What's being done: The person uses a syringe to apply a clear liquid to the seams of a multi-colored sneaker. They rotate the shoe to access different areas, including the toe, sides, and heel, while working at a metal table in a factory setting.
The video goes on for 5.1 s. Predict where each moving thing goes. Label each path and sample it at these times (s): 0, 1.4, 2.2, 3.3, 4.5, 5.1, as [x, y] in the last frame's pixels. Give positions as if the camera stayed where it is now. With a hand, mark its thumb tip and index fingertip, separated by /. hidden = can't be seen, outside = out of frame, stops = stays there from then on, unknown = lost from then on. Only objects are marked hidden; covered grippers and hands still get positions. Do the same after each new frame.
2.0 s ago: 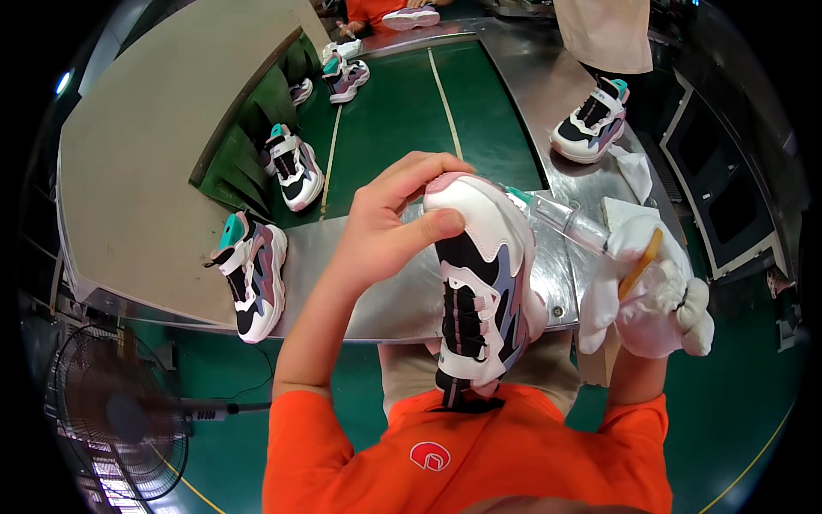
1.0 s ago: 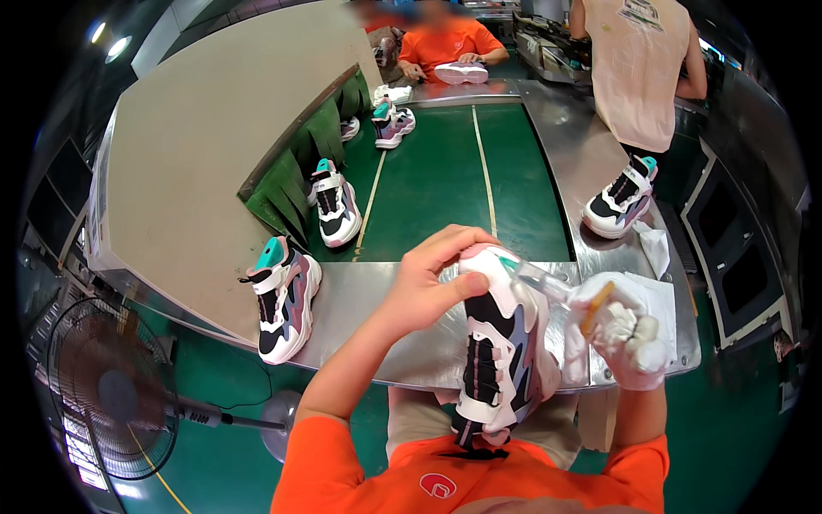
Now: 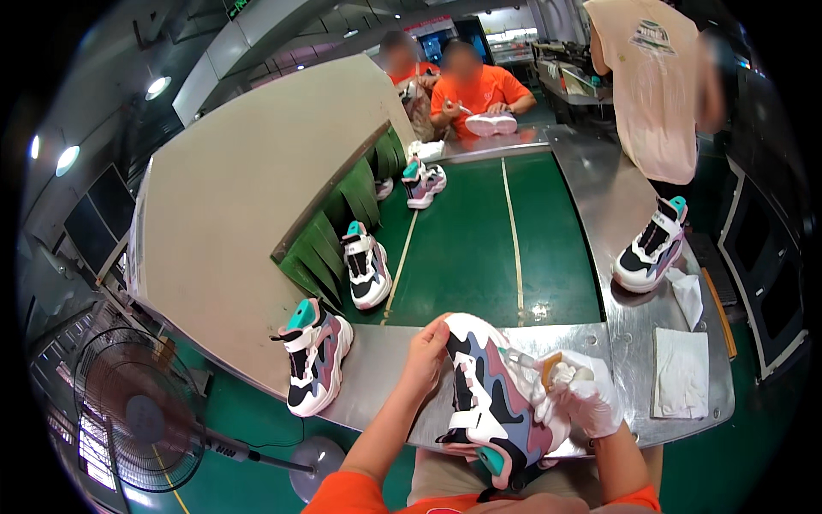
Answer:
clear syringe with green tip: [529, 364] [542, 384] [571, 343] [610, 347] stops
right hand: [573, 387]/[540, 365] [592, 414]/[552, 387] [565, 415]/[574, 357] [550, 411]/[589, 364] stops

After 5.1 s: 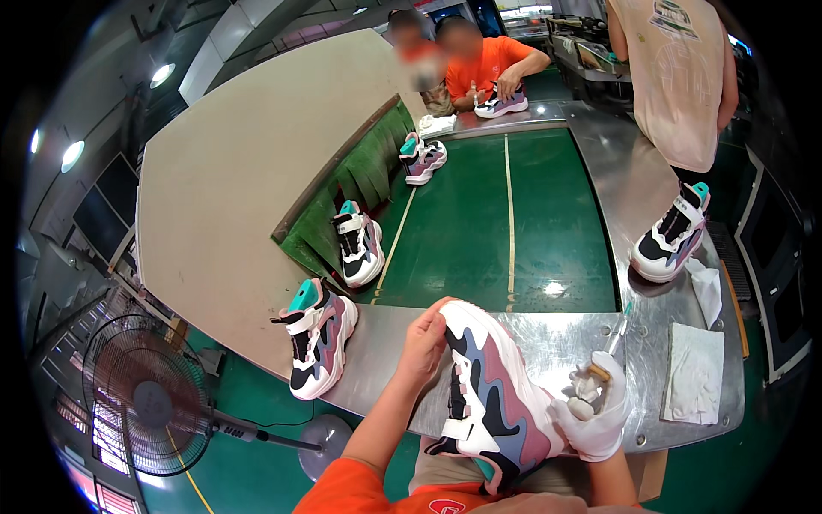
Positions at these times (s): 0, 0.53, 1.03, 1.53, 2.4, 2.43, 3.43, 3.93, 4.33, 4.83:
multi-colored sneaker: [498, 394] [493, 395] [490, 391] [494, 390] [491, 391] [491, 390] [490, 394] [488, 388] [486, 392] [481, 393]
clear syringe with green tip: [616, 339] [615, 342] [608, 338] [653, 384] [680, 306] [679, 306] [666, 373] [669, 365] [606, 401] [521, 377]
right hand: [553, 405]/[595, 359] [549, 401]/[593, 356] [547, 395]/[591, 352] [688, 416]/[682, 379] [714, 400]/[704, 323] [710, 400]/[701, 330] [644, 410]/[662, 374] [652, 403]/[667, 370] [636, 454]/[623, 406] [576, 461]/[540, 392]

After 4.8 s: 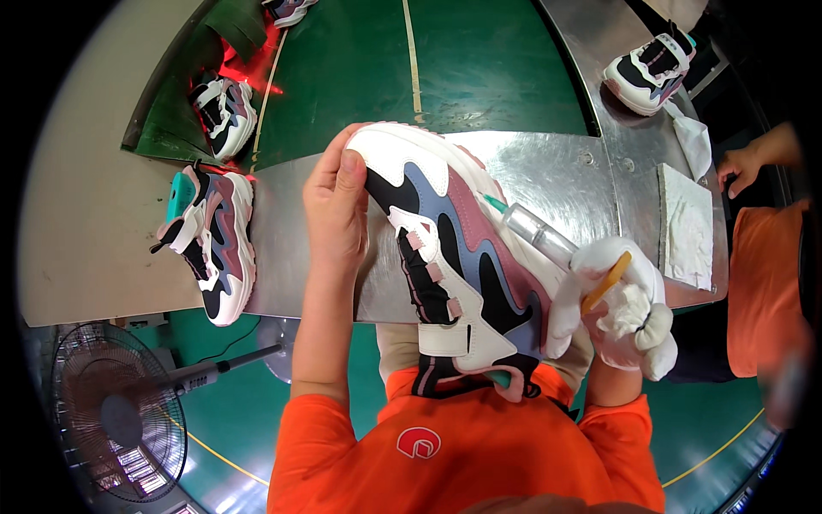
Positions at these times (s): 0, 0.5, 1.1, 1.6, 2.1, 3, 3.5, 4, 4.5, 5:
multi-colored sneaker: [460, 254] [451, 258] [425, 254] [456, 258] [440, 255] [443, 268] stops
clear syringe with green tip: [542, 236] [555, 86] [538, 98] [643, 269] [519, 231] [547, 269] [564, 291] [578, 302] [590, 312] [594, 311]
left hand: [352, 149]/[370, 124] [347, 157]/[362, 126] [328, 154]/[340, 125] [339, 158]/[354, 130] [339, 158]/[353, 130] [325, 157]/[342, 128] [323, 154]/[338, 128] [325, 149]/[343, 128] [326, 145]/[351, 135] [326, 134]/[342, 162]
right hand: [652, 373]/[569, 257] [543, 234]/[556, 97] [483, 263]/[510, 131] [634, 314]/[638, 264] [625, 407]/[544, 258] [661, 366]/[574, 281] [666, 411]/[586, 314] [674, 415]/[604, 328] [681, 414]/[628, 340] [664, 388]/[631, 339]

